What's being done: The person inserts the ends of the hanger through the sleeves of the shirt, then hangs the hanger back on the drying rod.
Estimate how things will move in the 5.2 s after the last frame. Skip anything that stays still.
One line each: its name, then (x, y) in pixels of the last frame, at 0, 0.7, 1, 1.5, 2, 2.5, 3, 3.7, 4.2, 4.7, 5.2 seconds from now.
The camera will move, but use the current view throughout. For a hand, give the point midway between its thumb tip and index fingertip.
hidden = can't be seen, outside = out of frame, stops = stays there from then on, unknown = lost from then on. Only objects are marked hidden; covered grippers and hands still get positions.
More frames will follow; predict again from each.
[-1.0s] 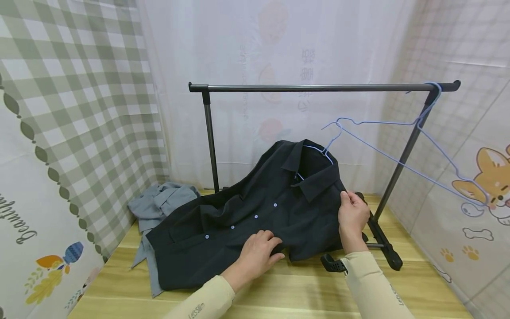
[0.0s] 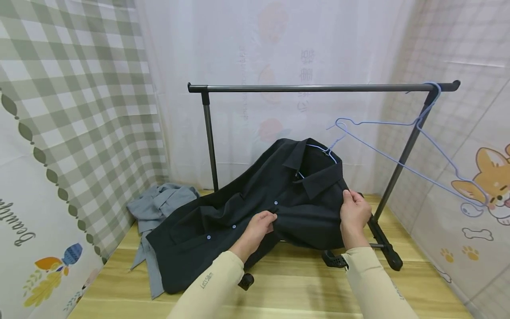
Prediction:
blue wire hanger: (328, 152) (335, 155) (336, 156) (341, 157) stops
left hand: (282, 222) (284, 227) (293, 260) (288, 252) (274, 213) (284, 244) (292, 273) (251, 225) (288, 258) (300, 265) (294, 265)
right hand: (353, 191) (358, 193) (359, 195) (363, 196) (361, 196) stops

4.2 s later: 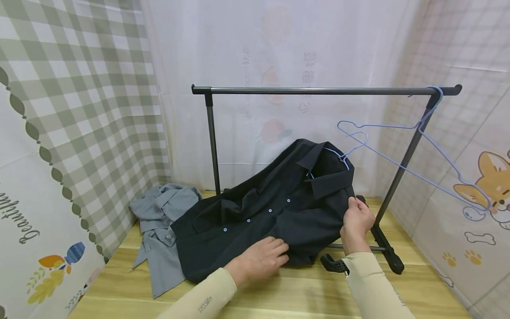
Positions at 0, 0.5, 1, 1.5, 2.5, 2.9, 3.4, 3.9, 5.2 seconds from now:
black button-up shirt: (280, 208) (280, 208) (281, 208) (279, 208) (282, 210) (287, 214) stops
blue wire hanger: (343, 158) (343, 158) (343, 158) (344, 158) (349, 163) (358, 167) (360, 166) (358, 165) (354, 162)
left hand: (289, 260) (301, 267) (295, 267) (242, 222) (235, 242) (214, 230) (201, 234) (205, 232) (222, 178)
right hand: (359, 198) (359, 198) (360, 198) (360, 199) (366, 204) (372, 208) stops

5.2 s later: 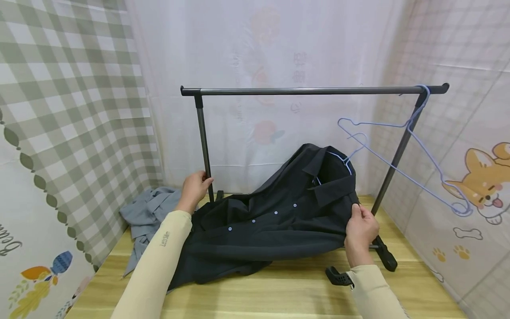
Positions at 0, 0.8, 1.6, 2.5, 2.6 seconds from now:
black button-up shirt: (284, 216) (297, 212) (322, 206) (341, 195) (343, 194)
blue wire hanger: (346, 161) (346, 147) (360, 131) (388, 104) (391, 102)
right hand: (362, 205) (377, 191) (403, 176) (436, 150) (438, 149)

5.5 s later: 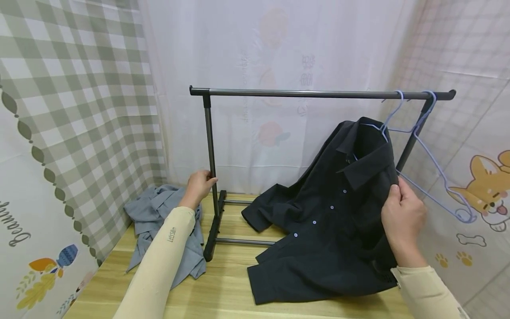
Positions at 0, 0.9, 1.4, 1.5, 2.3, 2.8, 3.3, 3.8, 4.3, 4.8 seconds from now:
gray button-up shirt: (159, 226) (159, 226) (159, 226) (159, 226) (159, 226) (159, 226) (159, 226) (159, 226) (172, 220) (176, 226)
left hand: (220, 179) (220, 180) (220, 182) (220, 182) (216, 200) (198, 204) (177, 203) (170, 201) (171, 210) unknown
right hand: (406, 179) (411, 184) (372, 189) (361, 191) (291, 214) (251, 222) (217, 231) (184, 249) (179, 269) (194, 269)

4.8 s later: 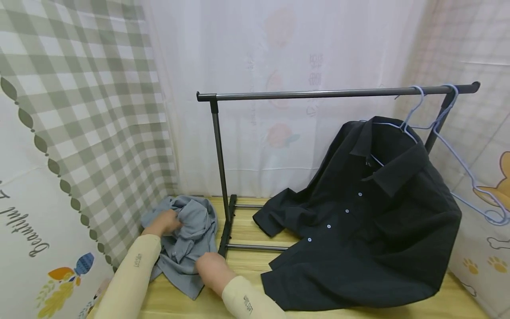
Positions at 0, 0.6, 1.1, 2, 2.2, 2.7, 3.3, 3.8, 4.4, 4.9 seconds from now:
gray button-up shirt: (183, 239) (196, 237) (230, 230) (275, 241) (270, 242) (273, 239) (274, 239) (277, 236) (274, 223) (272, 242)
right hand: (206, 275) (231, 233) (282, 200) (299, 202) (286, 208) (308, 203) (311, 195) (325, 191) (351, 183) (310, 203)

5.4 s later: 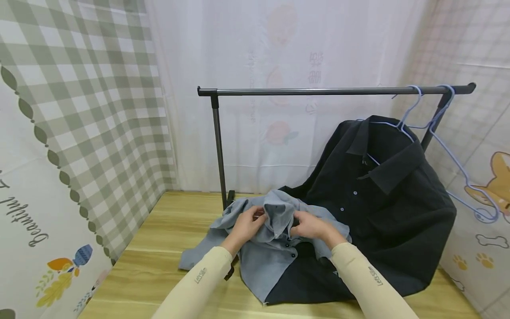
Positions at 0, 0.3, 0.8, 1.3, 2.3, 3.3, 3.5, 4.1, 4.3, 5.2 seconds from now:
left hand: (271, 215) (274, 213) (262, 204) (254, 199) (256, 217) stops
right hand: (294, 227) (299, 213) (314, 197) (314, 208) (293, 226) (298, 225) (304, 218) (335, 217) (354, 217) (411, 193)

